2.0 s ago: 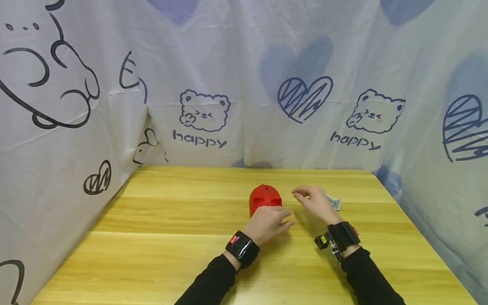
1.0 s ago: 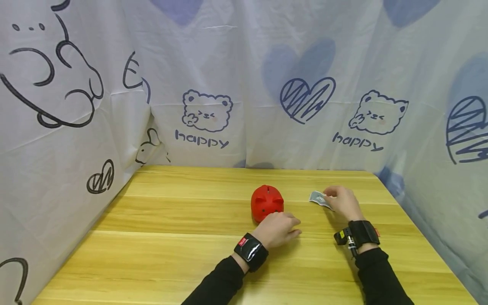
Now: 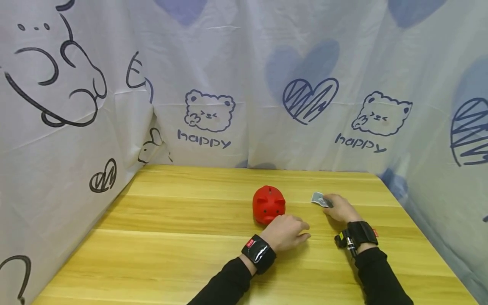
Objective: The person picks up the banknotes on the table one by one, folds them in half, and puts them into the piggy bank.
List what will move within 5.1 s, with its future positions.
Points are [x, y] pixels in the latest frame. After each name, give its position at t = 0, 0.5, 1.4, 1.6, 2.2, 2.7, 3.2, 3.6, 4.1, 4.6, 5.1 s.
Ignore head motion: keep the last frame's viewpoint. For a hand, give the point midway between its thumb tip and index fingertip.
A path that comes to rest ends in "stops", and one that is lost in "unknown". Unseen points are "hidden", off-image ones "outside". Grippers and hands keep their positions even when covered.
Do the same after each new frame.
gray-green banknote: [323, 201] [322, 201] [315, 196] [312, 197] [309, 198] [310, 200] [309, 202] [308, 202] [309, 205] stops
left hand: [304, 230] [305, 229] [304, 221] [303, 217] [305, 208] [304, 206] stops
right hand: [317, 200] [317, 201] [310, 195] [306, 195] [301, 196] [296, 199] [296, 199] [297, 197] [299, 192] [299, 194] [298, 198]

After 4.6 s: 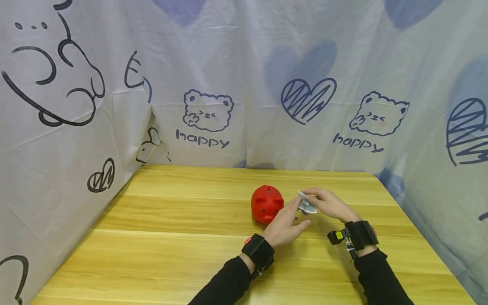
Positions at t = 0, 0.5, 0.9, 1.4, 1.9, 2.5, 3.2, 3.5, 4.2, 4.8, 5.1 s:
left hand: [302, 204] [301, 204] [300, 203] [293, 202] [289, 202] [296, 204] stops

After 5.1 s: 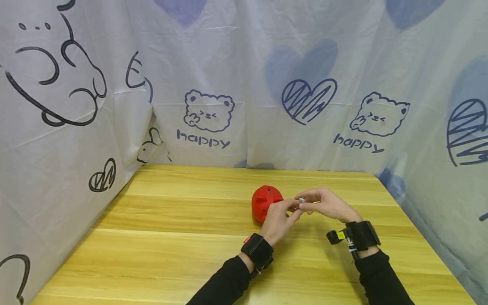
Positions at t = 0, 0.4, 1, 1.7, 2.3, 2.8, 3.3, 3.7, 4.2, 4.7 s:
gray-green banknote: [301, 202] [301, 202] [301, 202] [299, 212] [299, 211] [300, 205] [299, 202] [302, 199] [298, 195] [296, 194]
left hand: [299, 205] [299, 208] [298, 208] [294, 207] [295, 206] [295, 204] [293, 203] [296, 205] [293, 202] [290, 200]

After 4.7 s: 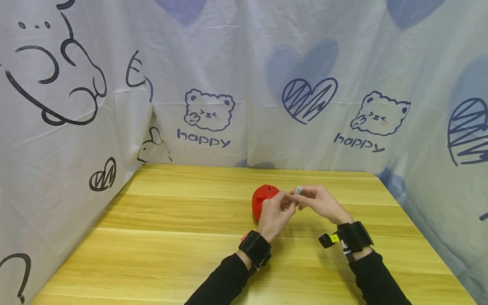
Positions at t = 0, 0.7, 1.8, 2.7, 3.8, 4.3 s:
left hand: [290, 199] [291, 198] [278, 191] [267, 188] stops

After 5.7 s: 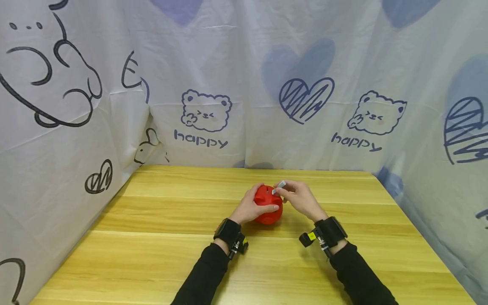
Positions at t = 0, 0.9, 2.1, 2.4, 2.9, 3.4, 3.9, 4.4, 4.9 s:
gray-green banknote: [279, 186] [271, 184] [269, 185] hidden hidden hidden hidden hidden hidden
right hand: [272, 188] [265, 188] stops

